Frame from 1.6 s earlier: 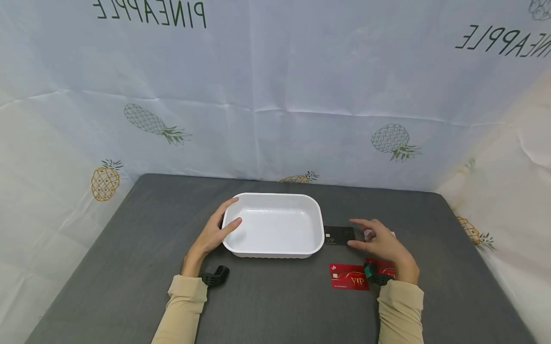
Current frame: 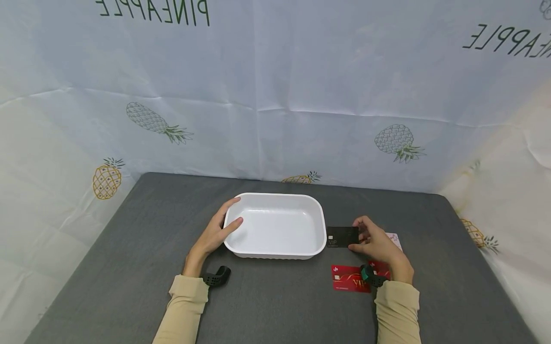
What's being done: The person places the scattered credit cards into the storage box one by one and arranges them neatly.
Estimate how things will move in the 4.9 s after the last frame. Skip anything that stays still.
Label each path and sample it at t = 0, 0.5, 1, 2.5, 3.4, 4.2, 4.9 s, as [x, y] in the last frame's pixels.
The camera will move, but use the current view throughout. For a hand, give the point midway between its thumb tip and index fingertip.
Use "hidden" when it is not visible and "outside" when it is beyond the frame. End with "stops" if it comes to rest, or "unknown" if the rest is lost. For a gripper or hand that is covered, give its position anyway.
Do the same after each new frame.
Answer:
black credit card: [343, 237] [342, 237] [346, 233] [280, 211] [260, 219] [251, 222] [251, 222]
right hand: [353, 240] [347, 240] [349, 239] [284, 215] [261, 222] [252, 224] [253, 225]

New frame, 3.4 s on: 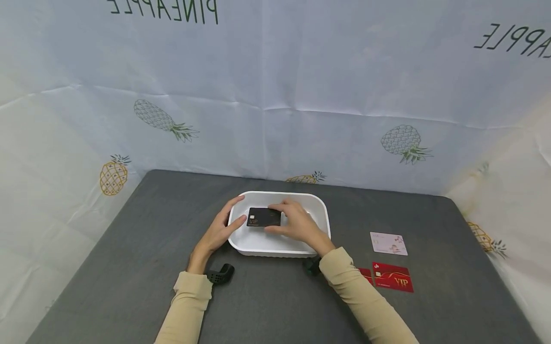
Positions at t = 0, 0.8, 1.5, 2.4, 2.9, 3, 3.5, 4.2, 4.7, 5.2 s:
right hand: [266, 221] [256, 223] [257, 224] [257, 221] [265, 225] [267, 227] [289, 245] [330, 283] [346, 287] [352, 288]

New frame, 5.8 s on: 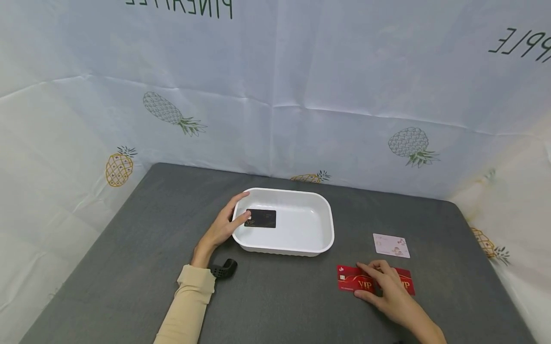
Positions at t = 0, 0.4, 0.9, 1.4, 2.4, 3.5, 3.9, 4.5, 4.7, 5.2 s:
red VIP card: [356, 279] [357, 280] [356, 281] [355, 283] [355, 278] [344, 270] [339, 264] [322, 231] [318, 227] [310, 220]
right hand: [356, 285] [355, 287] [356, 285] [353, 286] [352, 282] [346, 270] [340, 264] [322, 234] [320, 230] [311, 223]

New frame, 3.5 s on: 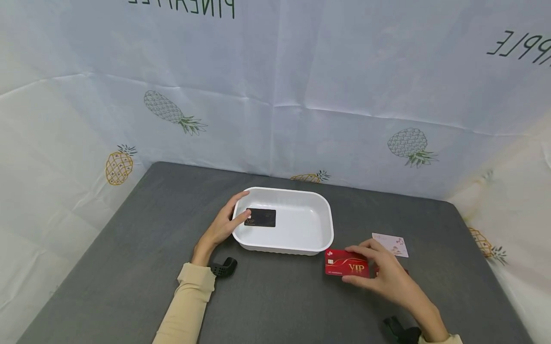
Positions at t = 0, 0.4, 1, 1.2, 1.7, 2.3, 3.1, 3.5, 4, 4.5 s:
red VIP card: [347, 264] [341, 257] [323, 228] [320, 224] [311, 217] [301, 218] [299, 222] stops
right hand: [345, 269] [340, 263] [322, 233] [319, 229] [311, 222] [300, 220] [298, 224] stops

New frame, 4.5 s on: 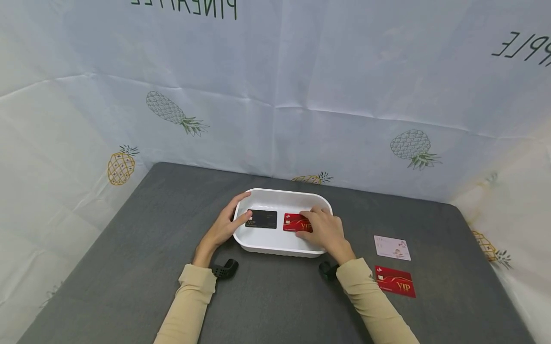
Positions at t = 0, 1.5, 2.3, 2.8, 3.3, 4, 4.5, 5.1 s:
right hand: [299, 226] [310, 220] [341, 230] [365, 238] [385, 245] [392, 251] stops

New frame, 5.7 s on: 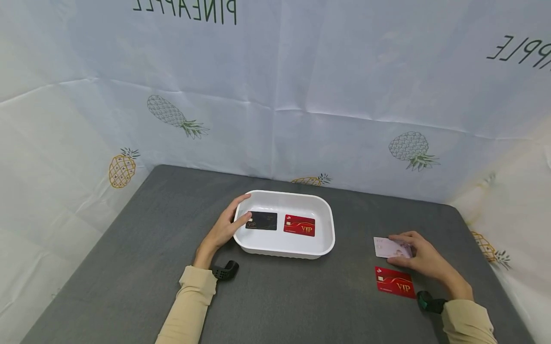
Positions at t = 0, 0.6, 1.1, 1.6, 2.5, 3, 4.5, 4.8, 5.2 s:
pale pink card: [393, 248] [390, 243] [382, 232] [368, 225] [335, 220] [315, 221] [266, 234] [263, 237] [260, 238]
right hand: [391, 254] [389, 248] [383, 238] [367, 229] [332, 226] [314, 226] [261, 238] [259, 240] [258, 242]

